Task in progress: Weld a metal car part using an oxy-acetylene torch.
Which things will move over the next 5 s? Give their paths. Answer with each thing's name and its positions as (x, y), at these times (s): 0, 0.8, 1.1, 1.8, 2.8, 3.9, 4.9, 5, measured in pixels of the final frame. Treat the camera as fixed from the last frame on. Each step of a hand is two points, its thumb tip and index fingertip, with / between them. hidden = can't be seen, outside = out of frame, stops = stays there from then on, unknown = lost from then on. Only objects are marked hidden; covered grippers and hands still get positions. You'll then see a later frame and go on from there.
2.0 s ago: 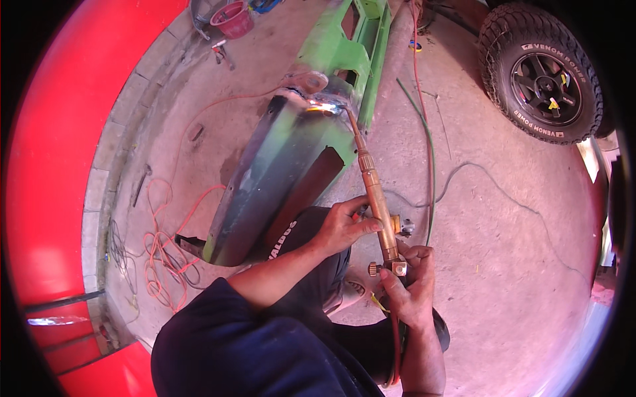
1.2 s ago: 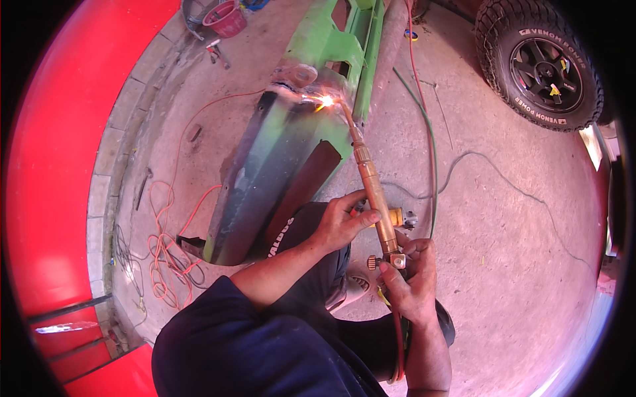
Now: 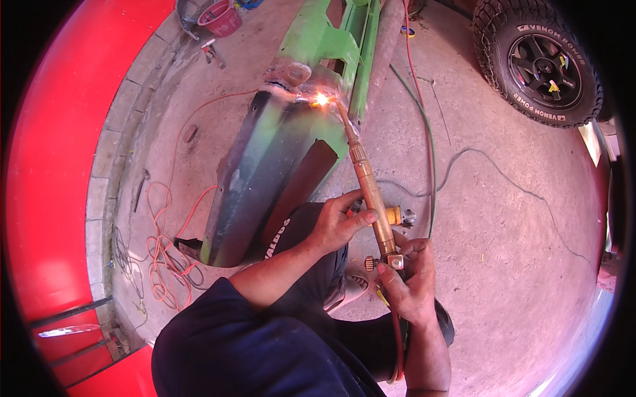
left hand: (375, 216)/(370, 192) (375, 216)/(368, 193) (375, 215)/(369, 193) (377, 218)/(373, 195) (376, 217)/(373, 194) (378, 217)/(378, 197) (379, 217)/(378, 203) (378, 217)/(377, 202)

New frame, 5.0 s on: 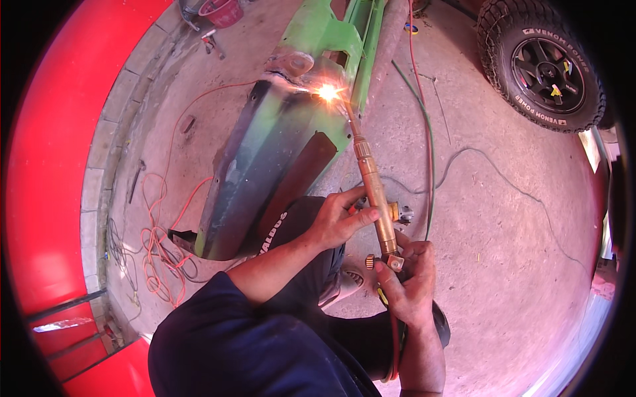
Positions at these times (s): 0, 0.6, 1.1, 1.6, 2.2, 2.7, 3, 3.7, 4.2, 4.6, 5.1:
right hand: (380, 265)/(404, 254) (380, 264)/(404, 254) (380, 264)/(404, 254) (386, 270)/(396, 250) (387, 268)/(397, 251) (379, 264)/(404, 254) (379, 261)/(397, 244) (386, 256)/(395, 224) stops

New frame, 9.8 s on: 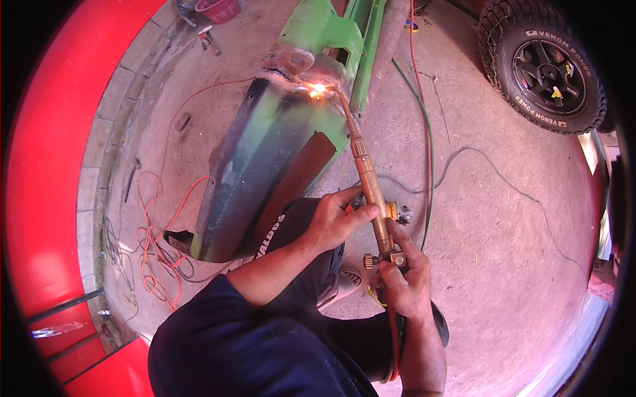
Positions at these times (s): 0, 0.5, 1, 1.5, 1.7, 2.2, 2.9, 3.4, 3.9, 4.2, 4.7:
brass oxy-acetylene torch: (371, 185) (370, 184) (416, 172) (359, 184) (340, 179) (331, 175) (308, 162) (277, 145) (284, 144) (290, 143) (298, 147)
small lighter: (354, 204) (353, 204) (361, 214) (342, 212) (334, 210) (312, 207) hidden hidden hidden hidden hidden
left hand: (376, 210)/(372, 192) (376, 209)/(370, 191) (381, 227)/(383, 183) (350, 217)/(355, 186) (338, 205)/(339, 184) (340, 207)/(341, 192) (336, 171)/(355, 197) (304, 144)/(329, 172) (303, 146)/(335, 169) (309, 149)/(334, 171) (314, 152)/(336, 173)
right hand: (387, 267)/(389, 228) (386, 263)/(389, 227) (429, 258)/(419, 215) (385, 263)/(378, 216) (359, 256)/(363, 215) (344, 269)/(358, 219) (319, 293)/(348, 226) (285, 247)/(311, 195) (297, 236)/(318, 189) (311, 225)/(328, 185) (318, 229)/(333, 187)

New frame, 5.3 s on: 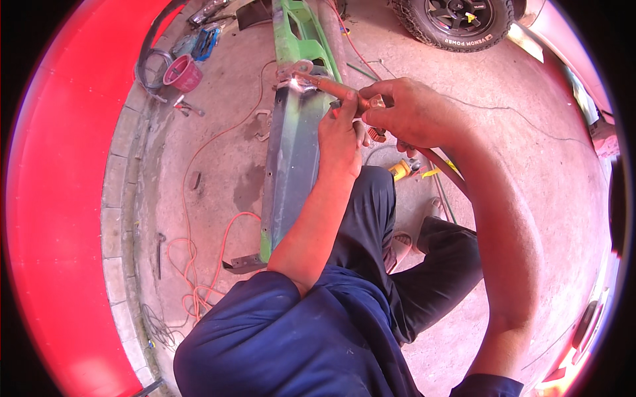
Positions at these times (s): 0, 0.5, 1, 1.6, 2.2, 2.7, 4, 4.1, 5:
right hand: (375, 117)/(367, 104) (375, 119)/(366, 106) (376, 121)/(366, 107) (372, 122)/(367, 112) stops

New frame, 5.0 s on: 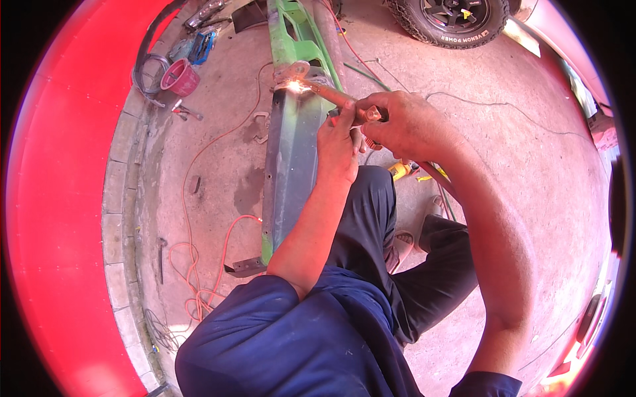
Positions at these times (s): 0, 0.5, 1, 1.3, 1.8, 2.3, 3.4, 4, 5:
brass oxy-acetylene torch: (340, 99) (339, 100) (339, 101) (340, 101) (340, 101) (339, 101) (523, 253) (500, 241) hidden
small lighter: hidden hidden hidden hidden hidden hidden (386, 223) (424, 223) hidden
left hand: (346, 104)/(360, 113) (346, 102)/(359, 113) (346, 104)/(360, 114) (347, 104)/(359, 114) (346, 104)/(359, 115) (346, 106)/(355, 116) (387, 223)/(391, 211) (426, 223)/(425, 214) unknown
right hand: (371, 127)/(363, 114) (370, 126)/(364, 117) (369, 128)/(365, 120) (369, 128)/(363, 114) (371, 130)/(364, 118) (367, 135)/(365, 124) (496, 275)/(482, 276) (475, 286)/(471, 294) (555, 202)/(553, 212)

